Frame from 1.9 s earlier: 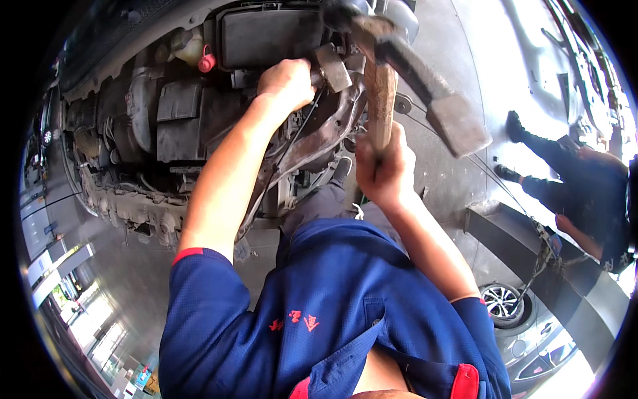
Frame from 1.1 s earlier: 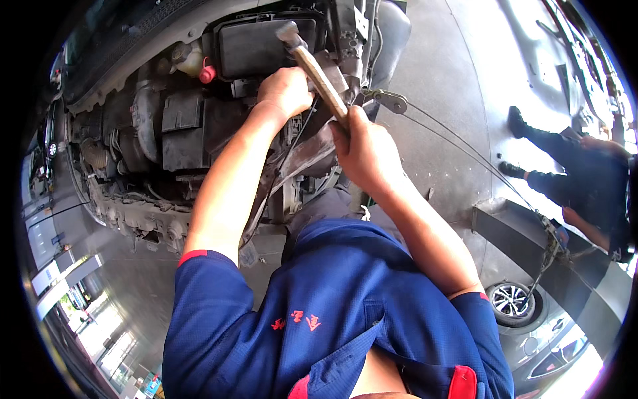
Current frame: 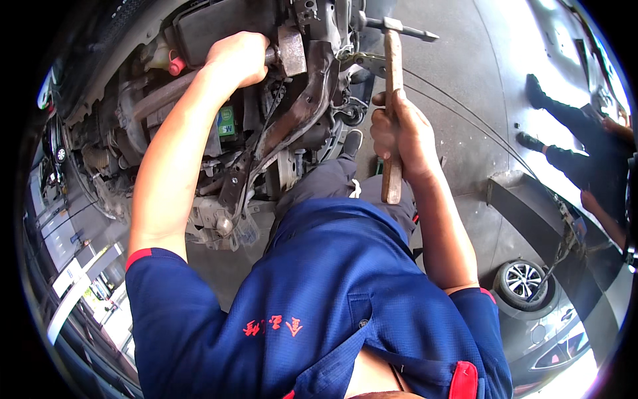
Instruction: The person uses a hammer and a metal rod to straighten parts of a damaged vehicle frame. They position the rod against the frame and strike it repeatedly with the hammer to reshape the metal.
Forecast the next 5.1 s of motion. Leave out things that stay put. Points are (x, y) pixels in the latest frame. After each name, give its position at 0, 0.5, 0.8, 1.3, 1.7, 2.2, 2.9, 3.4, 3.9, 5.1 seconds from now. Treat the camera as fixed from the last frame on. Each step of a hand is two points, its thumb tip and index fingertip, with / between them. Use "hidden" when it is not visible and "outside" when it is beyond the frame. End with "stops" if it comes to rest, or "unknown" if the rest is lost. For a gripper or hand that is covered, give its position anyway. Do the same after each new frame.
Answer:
wooden-handled body hammer: (394, 85) (411, 61) (352, 67) (333, 67) (417, 66) (334, 77) (348, 58) (418, 143) (378, 152) (452, 102)
short sledgehammer with block head: (261, 58) (260, 63) (266, 62) (266, 64) (266, 63) (269, 63) (264, 60) (220, 115) (252, 146) (332, 84)
left hand: (258, 65)/(257, 53) (259, 69)/(261, 59) (257, 64)/(261, 58) (258, 68)/(261, 64) (260, 66)/(264, 63) (261, 66)/(264, 63) (260, 65)/(260, 56) (228, 126)/(217, 113) (272, 158)/(261, 145) (342, 89)/(349, 77)
right hand: (403, 91)/(380, 102) (417, 74)/(403, 88) (351, 79)/(349, 104) (344, 83)/(341, 101) (413, 72)/(397, 81) (339, 84)/(343, 103) (345, 77)/(340, 93) (405, 158)/(405, 152) (382, 166)/(385, 164) (435, 125)/(436, 103)

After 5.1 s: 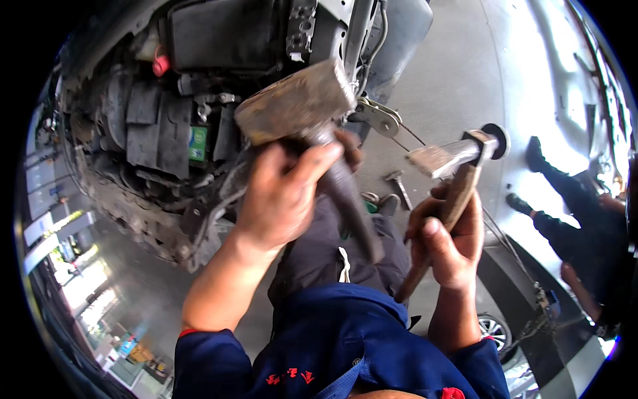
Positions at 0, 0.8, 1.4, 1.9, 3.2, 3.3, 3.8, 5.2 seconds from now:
wooden-handled body hammer: (459, 195) (538, 112) outside outside (362, 13) (358, 10) (362, 38) outside
short sledgehammer with block head: (314, 140) (390, 85) (387, 89) (409, 78) (402, 43) (398, 46) (405, 45) (403, 41)
left hand: (324, 151)/(338, 134) (411, 46)/(430, 58) (405, 54)/(412, 52) (419, 52)/(427, 45) (416, 29)/(420, 25) (402, 28)/(410, 22) (414, 30)/(416, 24) (419, 40)/(404, 20)
right hand: (429, 222)/(438, 187) (518, 151)/(524, 114) outside (348, 7)/(335, 4) (429, 99)/(414, 92) (422, 102)/(405, 92) (407, 85)/(400, 84) (438, 99)/(436, 90)

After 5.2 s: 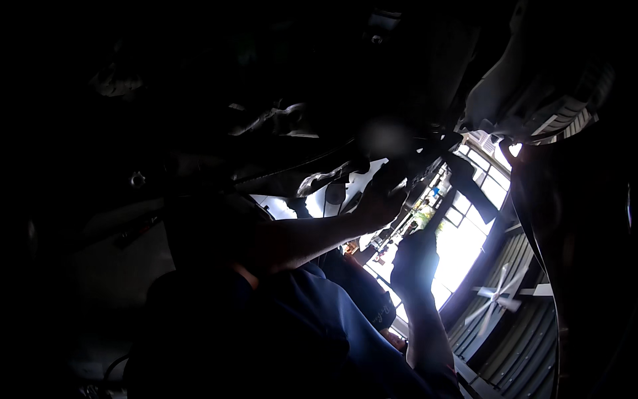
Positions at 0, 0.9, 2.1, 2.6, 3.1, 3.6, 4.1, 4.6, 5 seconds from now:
wooden-handled body hammer: (439, 214) (416, 193) (403, 196) (371, 277) (311, 303) (275, 299) (265, 291) (262, 278) (209, 300)
short sledgehammer with block head: (391, 178) (387, 176) (375, 178) (341, 194) (317, 313) (320, 321) (454, 299) (337, 327) (237, 290)
left hand: (399, 193)/(404, 177) (403, 196)/(404, 177) (399, 192)/(399, 180) (366, 222)/(359, 226) (310, 289)/(309, 284) (286, 290)/(280, 291) (392, 280)/(394, 232) (295, 327)/(300, 299) (216, 289)/(219, 282)
right hand: (402, 243)/(401, 238) (398, 242)/(398, 235) (394, 234)/(394, 228) (344, 285)/(345, 278) (300, 314)/(300, 311) (259, 310)/(269, 302) (247, 303)/(257, 279) (241, 283)/(244, 261) (198, 325)/(201, 293)

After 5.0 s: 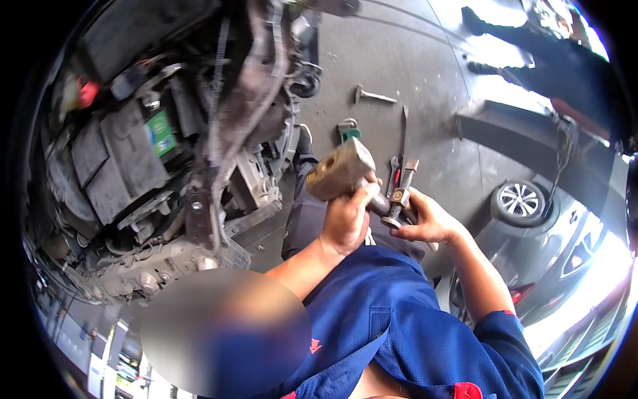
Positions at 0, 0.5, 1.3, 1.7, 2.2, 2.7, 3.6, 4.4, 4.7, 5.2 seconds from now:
wooden-handled body hammer: (402, 199) (403, 206) (370, 171) (373, 182) (383, 211) (387, 217) (427, 202) (334, 49) (348, 6) outside
short sledgehammer with block head: (354, 182) (392, 183) (380, 151) (381, 154) (381, 154) (381, 154) (381, 154) hidden hidden hidden
metal rod with curved T-shaped head: (374, 96) (374, 96) (374, 96) (374, 96) (362, 103) (327, 118) (376, 237) (101, 182) (101, 142) (120, 87)
left hand: (373, 188)/(374, 179) (379, 186)/(379, 189) (350, 141)/(348, 136) (357, 109)/(365, 100) (342, 110)/(349, 102) (319, 140)/(319, 126) (303, 209)/(344, 193) (113, 167)/(109, 149) (103, 153)/(101, 123) (83, 122)/(83, 107)
right hand: (396, 231)/(394, 197) (389, 198)/(391, 196) (365, 169)/(370, 170) (370, 180)/(372, 180) (379, 202)/(380, 202) (380, 209)/(383, 210) (421, 224)/(406, 203) (327, 90)/(311, 68) (344, 37)/(330, 38) (365, 6)/(333, 3)

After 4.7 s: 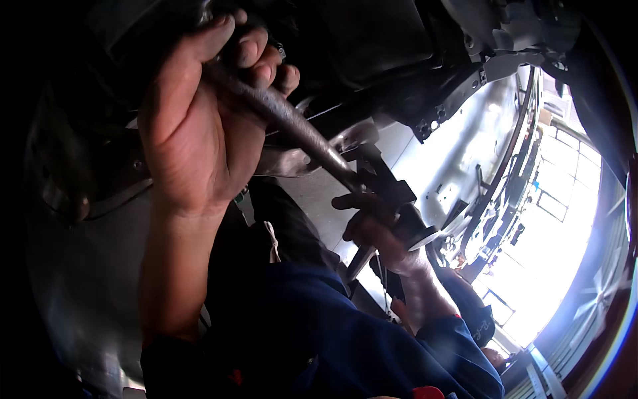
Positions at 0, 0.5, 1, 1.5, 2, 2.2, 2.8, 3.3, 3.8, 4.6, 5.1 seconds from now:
wooden-handled body hammer: (387, 214) (416, 217) (449, 223) (547, 268) hidden (623, 222) hidden hidden hidden hidden hidden
metal rod with curved T-shaped head: (269, 105) (308, 42) (384, 28) (462, 49) (443, 55) (403, 17) (439, 44) (442, 32) (400, 15) (375, 2) (430, 15)
left hand: (200, 26)/(255, 7) outside (404, 25)/outside (475, 22)/(466, 9) (452, 45)/(461, 20) (405, 19)/outside (440, 60)/(432, 59) (434, 59)/(438, 62) (416, 28)/(422, 51) (405, 21)/(410, 29) (438, 27)/(444, 48)
right hand: (363, 224)/(354, 205) (393, 229)/(385, 201) (471, 229)/(436, 198) (628, 205)/(604, 178) unknown

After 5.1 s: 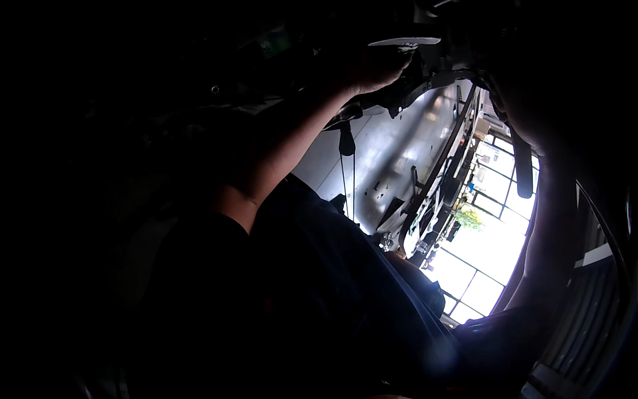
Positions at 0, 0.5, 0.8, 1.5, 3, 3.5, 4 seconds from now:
wooden-handled body hammer: (513, 130) (510, 160) (532, 129) (512, 156) (496, 130) (462, 127) (497, 139)
metal rod with curved T-shaped head: (406, 47) (406, 49) (403, 47) (406, 56) (380, 42) (374, 39) (390, 43)
left hand: (410, 55)/(409, 66) (413, 64)/(412, 62) (412, 66)/(410, 54) (412, 72)/(409, 70) (396, 58)/(394, 57) (392, 56)/(387, 64) (396, 56)/(391, 64)
right hand: (484, 63)/(485, 66) (465, 79)/(479, 67) (480, 79)/(490, 71) (504, 68)/(497, 68) (449, 46)/(457, 52) (451, 41)/(453, 41) (455, 45)/(457, 48)

